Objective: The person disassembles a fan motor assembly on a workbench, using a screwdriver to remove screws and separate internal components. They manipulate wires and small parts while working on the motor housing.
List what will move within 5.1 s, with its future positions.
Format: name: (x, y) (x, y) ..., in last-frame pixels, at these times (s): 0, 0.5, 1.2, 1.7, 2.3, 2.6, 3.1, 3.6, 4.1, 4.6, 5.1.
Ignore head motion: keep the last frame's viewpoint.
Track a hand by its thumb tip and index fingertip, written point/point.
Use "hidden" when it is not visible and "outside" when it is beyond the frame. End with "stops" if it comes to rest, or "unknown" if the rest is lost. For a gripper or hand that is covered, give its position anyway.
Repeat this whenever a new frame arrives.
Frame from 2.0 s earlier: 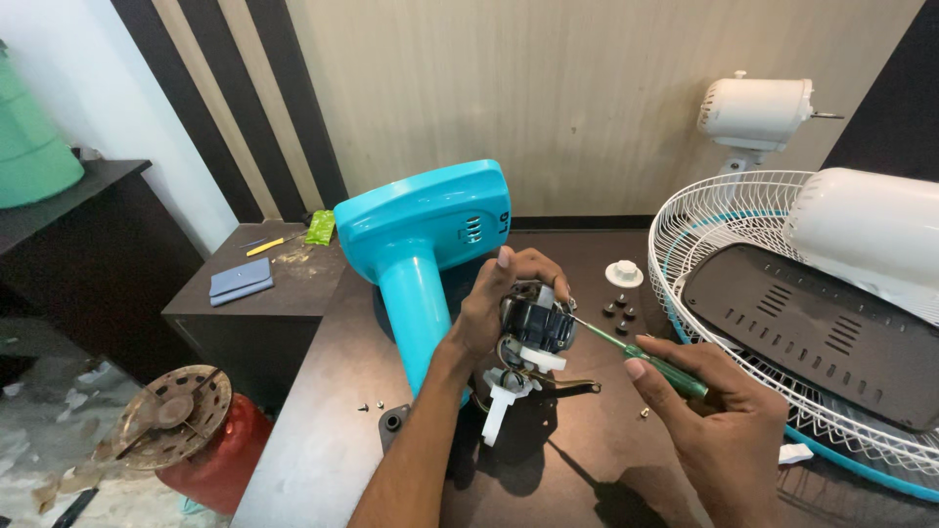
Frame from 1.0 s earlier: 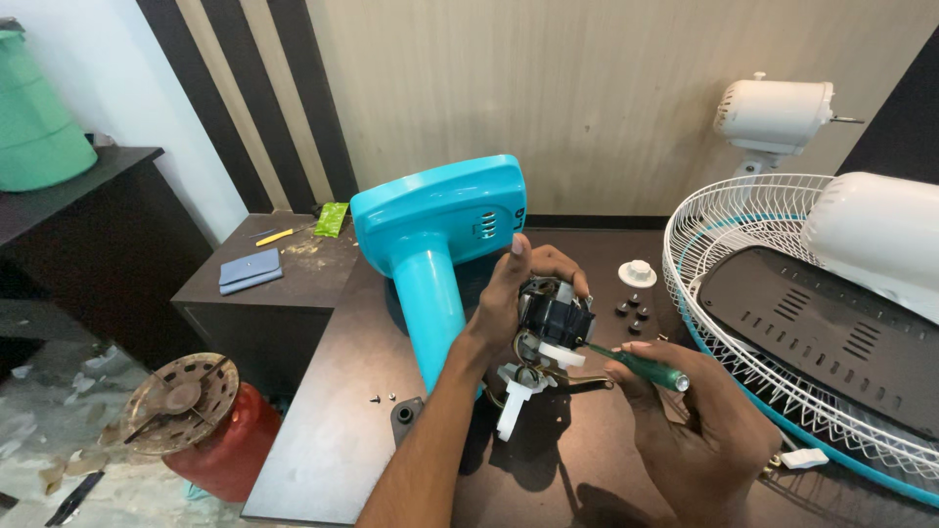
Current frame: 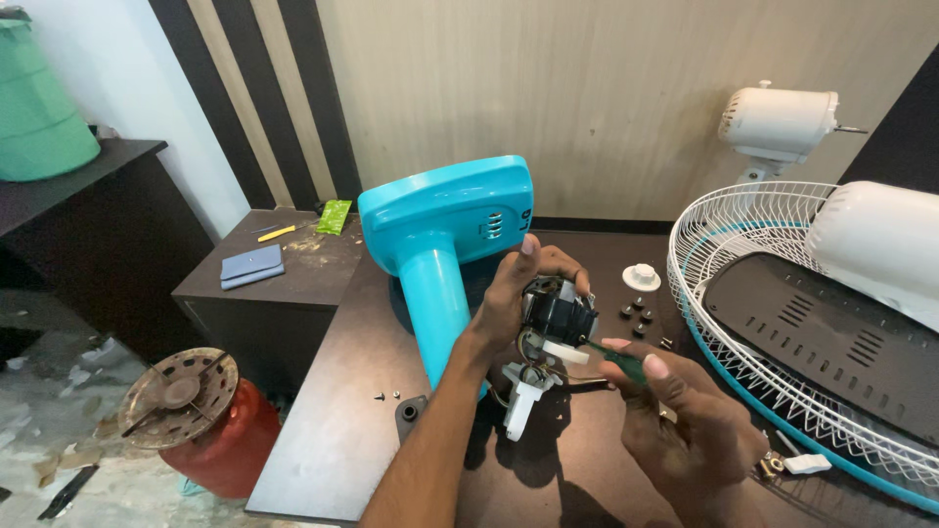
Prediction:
green-handled screwdriver: (625, 362) (637, 351) (622, 347) (643, 347) (603, 347) (609, 355) (604, 347) (593, 343) (600, 339) (619, 338) (624, 350)
left hand: (525, 238)/(582, 293) (530, 238)/(586, 296) (533, 240)/(586, 298) (530, 239)/(586, 295) (532, 240)/(583, 295) (535, 240)/(588, 301) (541, 238)/(588, 299) (531, 234)/(576, 291) (540, 235)/(586, 294) stops
right hand: (614, 367)/(653, 352) (617, 361)/(670, 329) (603, 377)/(650, 343) (625, 345)/(657, 322) (614, 358)/(624, 349) (625, 370)/(625, 354) (676, 350)/(653, 377) (636, 341)/(651, 387) (688, 304)/(659, 359) (723, 322)/(658, 341) (713, 369)/(686, 342)

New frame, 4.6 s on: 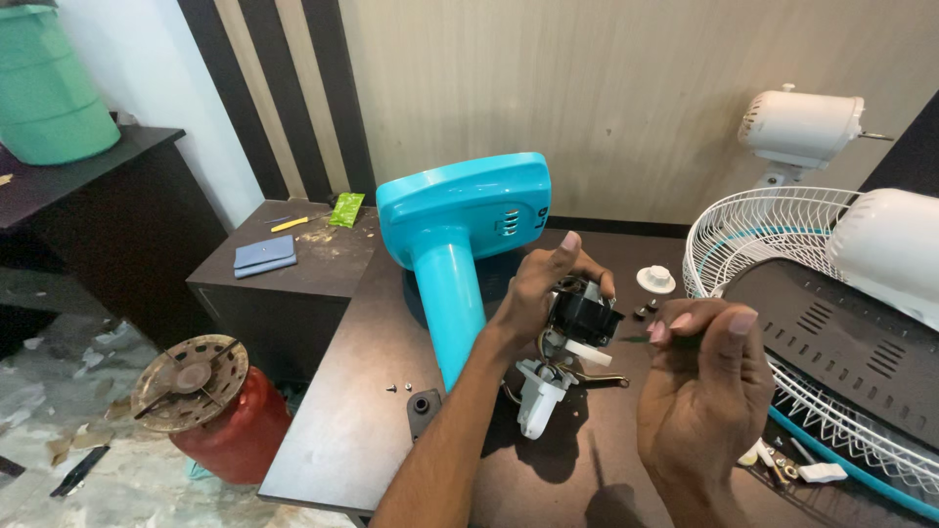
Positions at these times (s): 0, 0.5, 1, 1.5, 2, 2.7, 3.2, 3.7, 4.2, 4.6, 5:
green-handled screwdriver: (643, 339) (646, 351) (646, 356) (645, 358) (627, 347) (613, 342) (607, 338) (612, 338) (616, 338) (618, 337) (629, 338)
left hand: (569, 234)/(609, 295) (567, 234)/(607, 295) (568, 233)/(608, 296) (568, 233)/(609, 295) (570, 235)/(608, 298) (563, 231)/(601, 292) (570, 235)/(601, 291) (575, 239)/(593, 290) (584, 244)/(587, 280) stops
right hand: (753, 326)/(683, 344) (740, 374)/(712, 345) (728, 381)/(701, 366) (724, 380)/(698, 367) (706, 355)/(679, 323) (682, 383)/(651, 394) (649, 308)/(647, 365) (624, 341)/(655, 374) (680, 321)/(676, 374) (673, 318)/(680, 359) (643, 354)/(675, 378)

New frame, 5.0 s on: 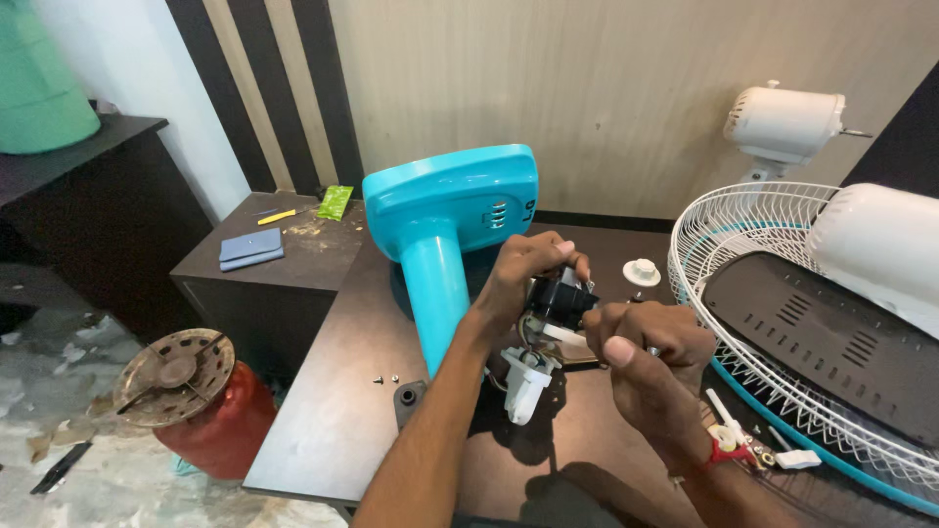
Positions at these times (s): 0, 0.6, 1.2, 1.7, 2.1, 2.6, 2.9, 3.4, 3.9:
black fan motor assembly: (562, 304) (566, 307) (553, 302) (539, 300) (554, 305) (561, 318) (552, 312) stops
green-handled screwdriver: (608, 329) (625, 331) hidden hidden hidden (678, 321) (658, 316) (644, 305) (639, 309)
left hand: (567, 243)/(573, 274) (568, 246)/(581, 277) (542, 272)/(572, 276) (527, 267)/(560, 274) (546, 272)/(576, 283) (549, 287)/(588, 287) (535, 281)/(576, 277) stops
right hand: (621, 343)/(652, 367) (667, 324)/(630, 308) (615, 303)/(638, 356) (572, 326)/(611, 351) (599, 349)/(642, 369) (715, 315)/(738, 256) (675, 301)/(701, 269) (642, 303)/(662, 296) (637, 307)/(662, 293)

